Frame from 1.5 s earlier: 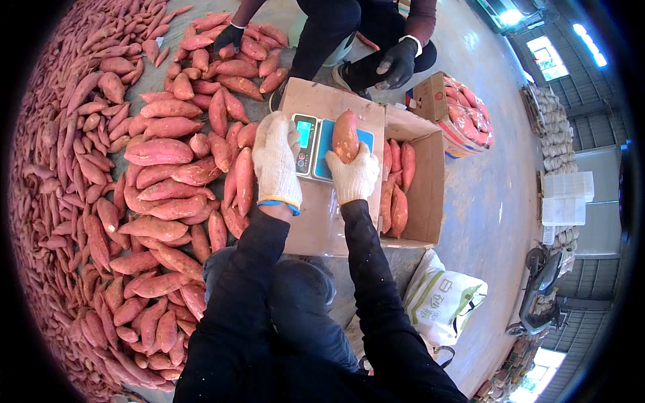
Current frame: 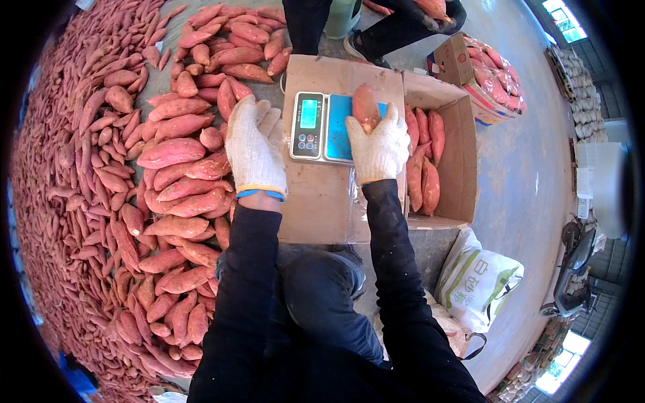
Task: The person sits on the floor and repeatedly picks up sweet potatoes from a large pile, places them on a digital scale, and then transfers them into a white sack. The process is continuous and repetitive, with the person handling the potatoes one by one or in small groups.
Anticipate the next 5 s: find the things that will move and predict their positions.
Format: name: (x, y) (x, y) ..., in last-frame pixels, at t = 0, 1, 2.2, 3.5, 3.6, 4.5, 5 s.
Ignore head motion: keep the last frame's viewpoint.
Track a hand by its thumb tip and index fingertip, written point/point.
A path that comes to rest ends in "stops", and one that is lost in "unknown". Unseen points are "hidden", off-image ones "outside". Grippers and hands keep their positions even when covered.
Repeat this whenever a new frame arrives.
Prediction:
orange-red sweet potato: (366, 109) (264, 89) (256, 145) hidden hidden hidden hidden
cream woven sack with black handles: (443, 330) (443, 330) (443, 330) (415, 339) (415, 332) (408, 327) (406, 318)
left hand: (239, 108)/(250, 96) (214, 111)/(215, 103) (229, 138)/(242, 131) (217, 100)/(217, 93) (186, 104)/(186, 95) (413, 312)/(418, 294) (412, 271)/(405, 263)
right hand: (353, 122)/(395, 106) (297, 70)/(300, 40) (442, 240)/(442, 235) (411, 334)/(410, 344) (397, 329)/(392, 337) (382, 272)/(387, 271) (383, 309)/(383, 304)

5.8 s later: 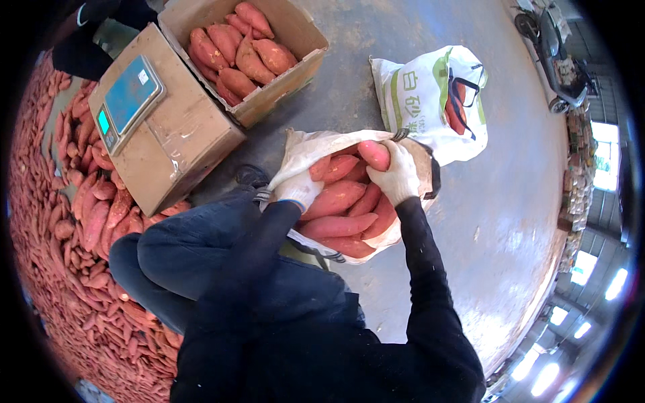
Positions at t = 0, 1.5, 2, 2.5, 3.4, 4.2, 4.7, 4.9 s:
long pink sweet potato: (319, 168) (91, 234) (135, 310) hidden hidden hidden hidden hidden
plump red sweet potato: (374, 154) (126, 80) (144, 80) (129, 89) (125, 90) (120, 287) hidden hidden
left hand: (323, 184)/(307, 150) (89, 232)/(85, 225) (128, 313)/(128, 305) (154, 341)/(150, 344) (80, 225)/(78, 215) (112, 288)/(111, 279) (103, 316)/(102, 311) (92, 333)/(89, 323)
right hand: (373, 166)/(382, 143) (121, 95)/(128, 53) (131, 89)/(141, 51) (121, 103)/(132, 65) (119, 101)/(132, 59) (221, 116)/(223, 96) (358, 209)/(365, 192) (361, 232)/(355, 213)

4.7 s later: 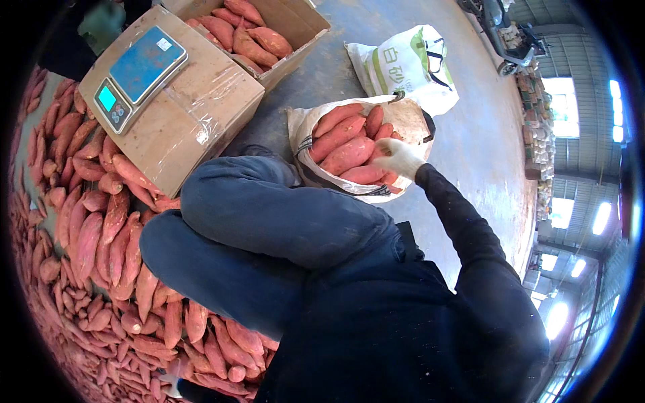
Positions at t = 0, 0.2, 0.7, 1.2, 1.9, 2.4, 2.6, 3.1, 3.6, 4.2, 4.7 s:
curved pink sweet potato: (348, 156) (348, 156) (366, 156) (320, 117) (144, 343) hidden hidden hidden hidden hidden hidden
large pointed sweet potato: hidden hidden hidden (350, 151) (434, 139) (237, 4) (202, 27) (187, 47) (162, 47) (140, 70) (129, 58)
left hand: (115, 356)/(111, 351) (111, 378)/(102, 367) (337, 107)/(333, 97) (315, 94)/(321, 100) (169, 348)/(161, 351) (171, 365)/(173, 370) (172, 368)/(179, 374) (115, 337)/(110, 332) (42, 161)/(42, 155) (57, 144)/(57, 142) (47, 155)/(47, 153)
right hand: (378, 159)/(378, 145) (381, 183)/(370, 169) (392, 168)/(391, 164) (354, 160)/(345, 134) (414, 107)/(413, 87) outside outside/(216, 11) (215, 19)/(204, 37) (172, 49)/(180, 18) (154, 83)/(167, 31) (130, 68)/(137, 27)

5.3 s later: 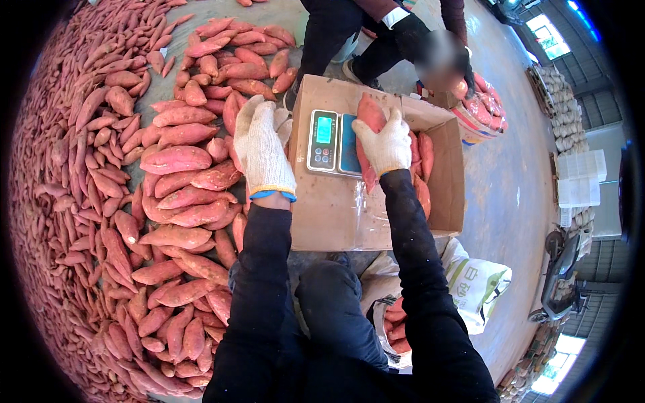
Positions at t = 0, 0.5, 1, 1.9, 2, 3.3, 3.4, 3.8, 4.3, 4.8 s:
large pointed sweet potato: (370, 136) (365, 125) (455, 198) (391, 179) stops
thick pink sweet potato: hidden hidden hidden hidden hidden (450, 320) (450, 320) (424, 312) (433, 299) (453, 275)
slender red sweet potato: hidden hidden hidden hidden hidden (408, 326) (406, 325) (416, 328) (404, 322) (465, 343)
left hand: (264, 106)/(260, 96) (265, 109)/(264, 97) (211, 117)/(205, 103) (233, 100)/(218, 90) (231, 100)/(217, 91) (439, 284)/(439, 278) (442, 310)/(439, 307) (416, 325)/(416, 306) (437, 301)/(429, 294) (441, 254)/(449, 271)
right hand: (360, 125)/(397, 107) (345, 133)/(383, 115) (452, 191)/(465, 187) (383, 178)/(394, 169) (383, 177)/(394, 168) (416, 324)/(424, 330) (413, 325)/(421, 331) (426, 328)/(438, 323) (395, 319)/(410, 330) (477, 348)/(462, 328)

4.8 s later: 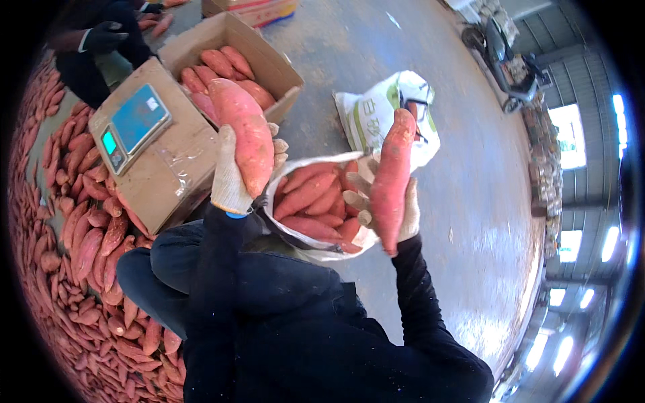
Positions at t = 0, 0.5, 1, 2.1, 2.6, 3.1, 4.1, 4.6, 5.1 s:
thick pink sweet potato: (245, 133) (43, 200) (50, 212) (63, 187) (79, 167) (95, 157) (124, 122) (124, 112) (121, 114)
slender red sweet potato: (392, 181) (164, 124) (125, 113) (131, 117) (130, 107) (235, 73) (228, 102) stops
left hand: (215, 129)/(266, 130) (40, 210)/(53, 174) (57, 218)/(60, 199) (63, 186)/(69, 177) (77, 171)/(87, 161) (86, 170)/(102, 155) (107, 136)/(117, 128) (68, 176)/(73, 169) (65, 187)/(69, 177)
right hand: (414, 176)/(370, 168) (175, 127)/(187, 89) (134, 123)/(136, 92) (136, 103)/(149, 76) (136, 124)/(147, 96) (232, 85)/(247, 73) (141, 121)/(145, 100) (135, 121)/(131, 89) (128, 123)/(127, 90)

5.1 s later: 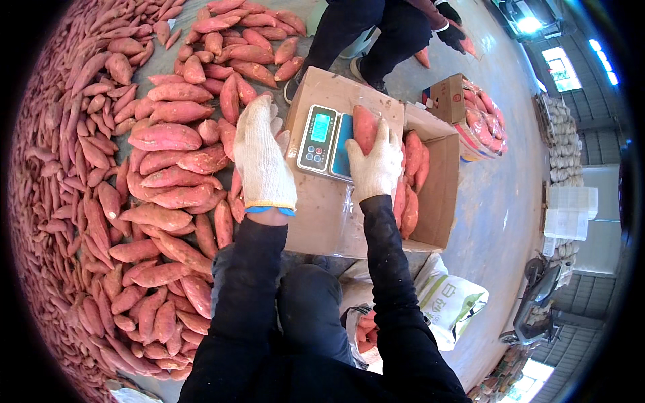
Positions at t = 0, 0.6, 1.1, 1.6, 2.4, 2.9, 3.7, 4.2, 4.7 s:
thick pink sweet potato: (366, 136) (369, 142) (364, 130) (174, 149) hidden hidden hidden hidden hidden
long tapered pink sweet potato: hidden hidden hidden hidden hidden (363, 309) (384, 239) (284, 152) (260, 121)
ridged red sweet potato: hidden hidden hidden hidden hidden (378, 298) (380, 293) (420, 355) (415, 232)
left hand: (255, 112)/(262, 100) (260, 109)/(266, 100) (276, 107)/(289, 104) (139, 146)/(174, 115) (97, 165)/(92, 166) (187, 157)/(182, 122) (400, 242)/(385, 217) (279, 121)/(298, 113) (245, 100)/(271, 95)
right hand: (354, 144)/(385, 121) (363, 140)/(400, 123) (355, 140)/(381, 119) (372, 123)/(373, 92) (392, 328)/(389, 328) (385, 308)/(380, 306) (365, 278)/(365, 287) (423, 366)/(409, 347) (398, 253)/(429, 230)

